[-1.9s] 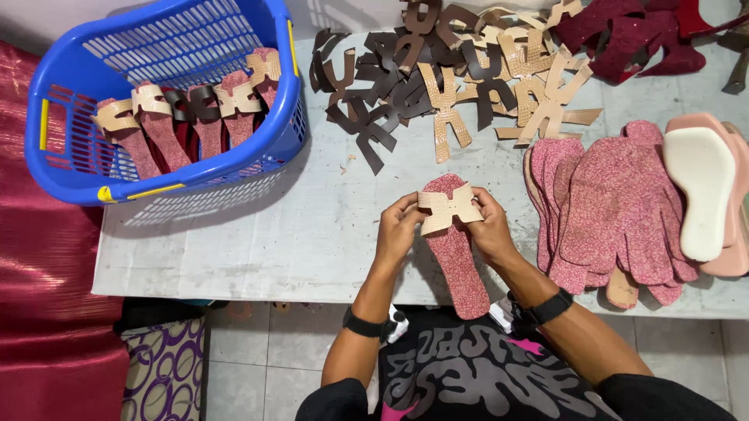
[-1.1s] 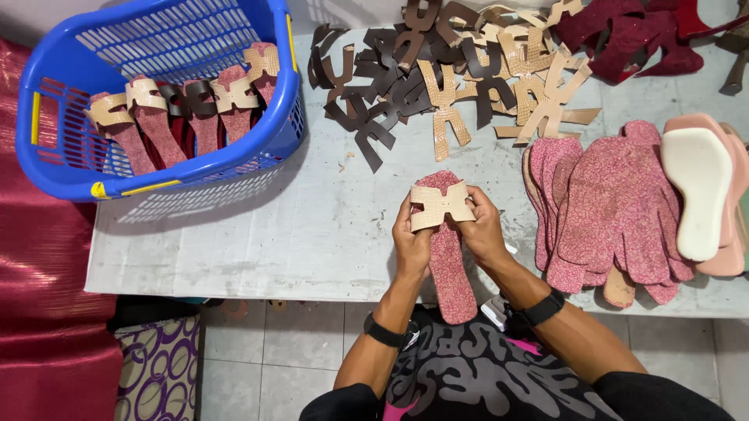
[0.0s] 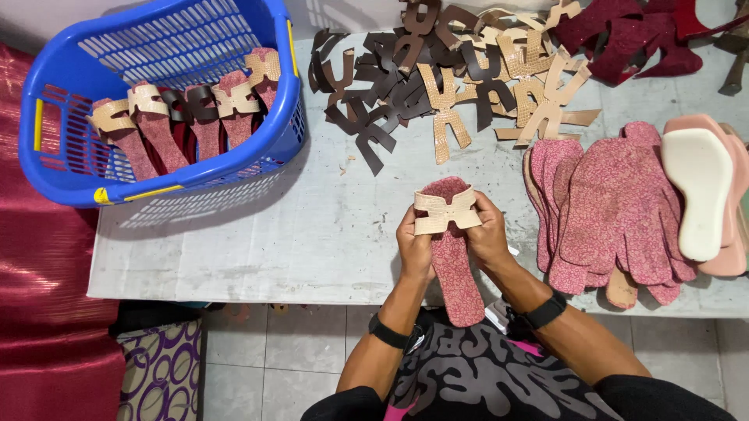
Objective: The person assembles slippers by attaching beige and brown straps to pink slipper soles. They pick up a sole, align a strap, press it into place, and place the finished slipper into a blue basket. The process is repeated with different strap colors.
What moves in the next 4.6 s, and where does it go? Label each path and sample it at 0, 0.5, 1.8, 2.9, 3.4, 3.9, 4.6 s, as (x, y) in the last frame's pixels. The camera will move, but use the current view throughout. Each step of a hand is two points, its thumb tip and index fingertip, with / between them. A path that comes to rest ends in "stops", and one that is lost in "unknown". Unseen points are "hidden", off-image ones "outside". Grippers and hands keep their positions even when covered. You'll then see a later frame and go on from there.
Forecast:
pink slipper with beige strap: (452, 249) (453, 248) (459, 258) (464, 264) (466, 263) (473, 259) (475, 249)
left hand: (434, 216)/(435, 201) (402, 219)/(420, 195) (422, 235)/(429, 220) (425, 242)/(431, 233) (420, 225)/(430, 231) (435, 234)/(440, 235) (439, 227)/(440, 221)
right hand: (456, 211)/(455, 195) (456, 211)/(454, 193) (456, 222)/(453, 207) (453, 230)/(448, 210) (449, 235)/(441, 217) (458, 230)/(449, 217) (459, 223)/(449, 210)

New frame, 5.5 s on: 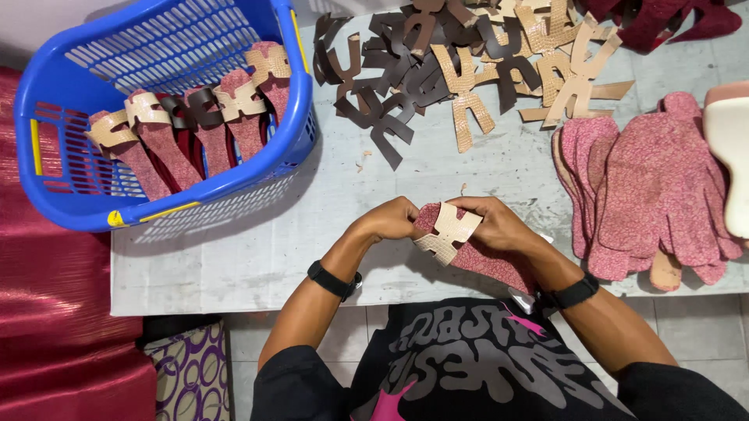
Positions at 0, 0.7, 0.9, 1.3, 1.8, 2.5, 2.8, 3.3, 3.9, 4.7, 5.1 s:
pink slipper with beige strap: (472, 249) (426, 256) (420, 257) (412, 265) (411, 267) (411, 260) (410, 258) (408, 257) stops
left hand: (427, 238)/(425, 235) (385, 245)/(384, 243) (382, 243)/(381, 238) (380, 240)/(381, 237) (377, 246)/(380, 241) (369, 239)/(374, 237) (368, 235)/(372, 235) (366, 237)/(370, 233) (364, 234)/(367, 233) (358, 230)/(361, 229) (357, 229)/(363, 229)
right hand: (450, 226)/(440, 213) (403, 236)/(393, 224) (399, 235)/(391, 224) (391, 243)/(382, 231) (389, 245)/(380, 233) (408, 233)/(403, 230) (400, 230)/(397, 229) (396, 246)/(392, 230) (399, 242)/(398, 235) (395, 229)/(394, 230) (390, 241)/(391, 238)

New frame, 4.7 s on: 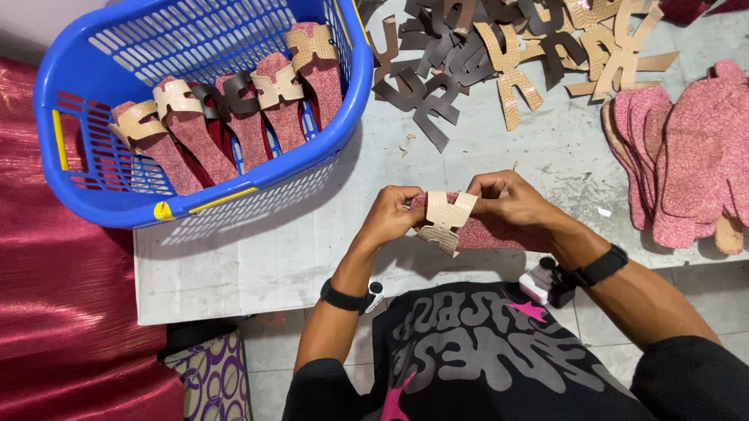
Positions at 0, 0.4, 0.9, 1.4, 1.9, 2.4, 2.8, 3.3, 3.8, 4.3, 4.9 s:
pink slipper with beige strap: (482, 228) (484, 233) (481, 232) (479, 225) (496, 225) (497, 208) (473, 154) (479, 147) (484, 151) (491, 156) (496, 156)
left hand: (429, 210)/(430, 210) (429, 208)/(434, 209) (426, 212)/(428, 211) (429, 202)/(430, 200) (447, 224)/(461, 210) (443, 216)/(456, 199) (424, 187)/(429, 168) (429, 189)/(429, 163) (433, 191)/(433, 165) (438, 193)/(443, 170) (442, 196)/(450, 172)
right hand: (468, 207)/(465, 209) (471, 219)/(468, 216) (464, 215)/(460, 215) (460, 208)/(454, 205) (472, 222)/(466, 216) (471, 207)/(476, 177) (490, 195)/(493, 191) (484, 186)/(472, 185) (479, 190)/(468, 188) (478, 196)/(472, 198) (481, 194)/(474, 187)

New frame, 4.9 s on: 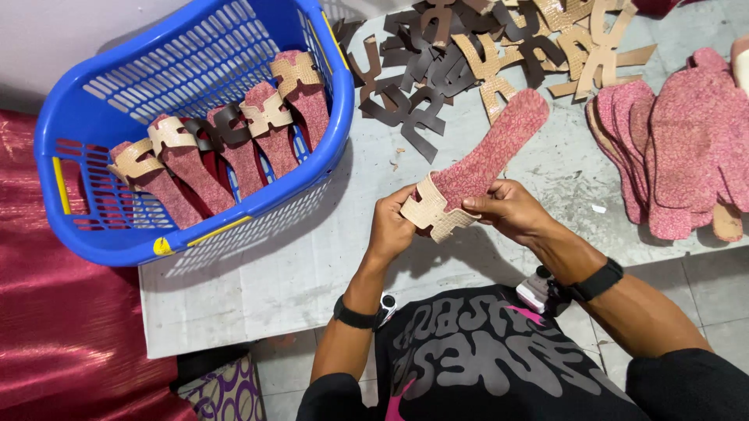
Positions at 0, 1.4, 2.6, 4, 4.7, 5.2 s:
pink slipper with beige strap: (479, 164) (474, 156) (563, 154) (610, 201) (568, 211) (561, 232)
left hand: (429, 206)/(434, 183) (421, 208)/(426, 183) (516, 200)/(521, 179) (557, 199)/(556, 182) (508, 199)/(511, 191) (507, 199)/(508, 193)
right hand: (468, 201)/(462, 195) (460, 204)/(455, 204) (548, 197)/(538, 191) (587, 185)/(581, 182) (552, 194)/(546, 188) (534, 207)/(518, 187)

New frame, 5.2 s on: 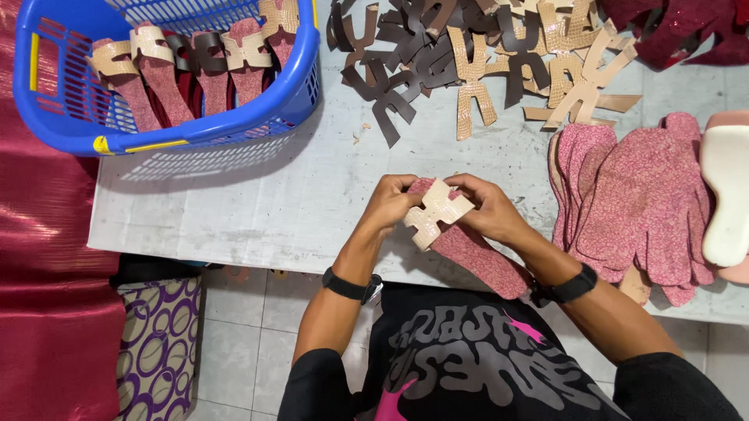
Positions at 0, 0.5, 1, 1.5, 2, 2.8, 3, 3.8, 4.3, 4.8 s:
pink slipper with beige strap: (465, 240) (469, 233) (462, 209) (406, 192) (330, 172) (289, 161) (266, 134) outside (224, 50) (238, 82)
left hand: (428, 196)/(433, 191) (432, 183)/(437, 188) (422, 206)/(410, 169) (364, 179)/(351, 155) (260, 155)/(249, 133) (211, 144)/(197, 127) (177, 123)/(161, 107) outside (177, 21)/(165, 1) (189, 49)/(172, 22)
right hand: (445, 210)/(439, 187) (449, 187)/(441, 178) (454, 157)/(446, 151) (377, 141)/(376, 130) (272, 125)/(272, 116) (226, 114)/(227, 110) (195, 85)/(189, 74) outside (167, 5)/outside (184, 3)/(193, 21)

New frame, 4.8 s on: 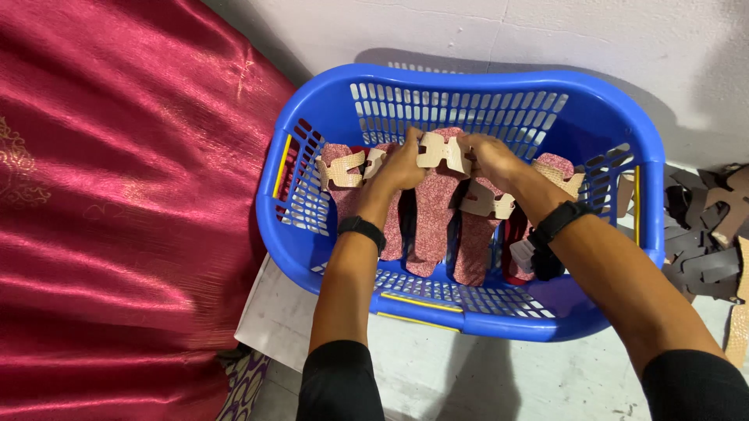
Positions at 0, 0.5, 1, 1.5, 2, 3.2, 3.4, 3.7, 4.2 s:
pink slipper with beige strap: (437, 194) (430, 205) (430, 210) (431, 213) (431, 215) (445, 204) stops
left hand: (430, 169)/(421, 135) (418, 186)/(416, 138) (431, 203)/(425, 142) (437, 200)/(441, 150) (432, 203)/(444, 155) outside outside outside outside
right hand: (462, 134)/(452, 145) (456, 150)/(451, 162) (459, 154)/(448, 164) (456, 159)/(450, 159) (458, 159)/(460, 160) outside outside outside outside

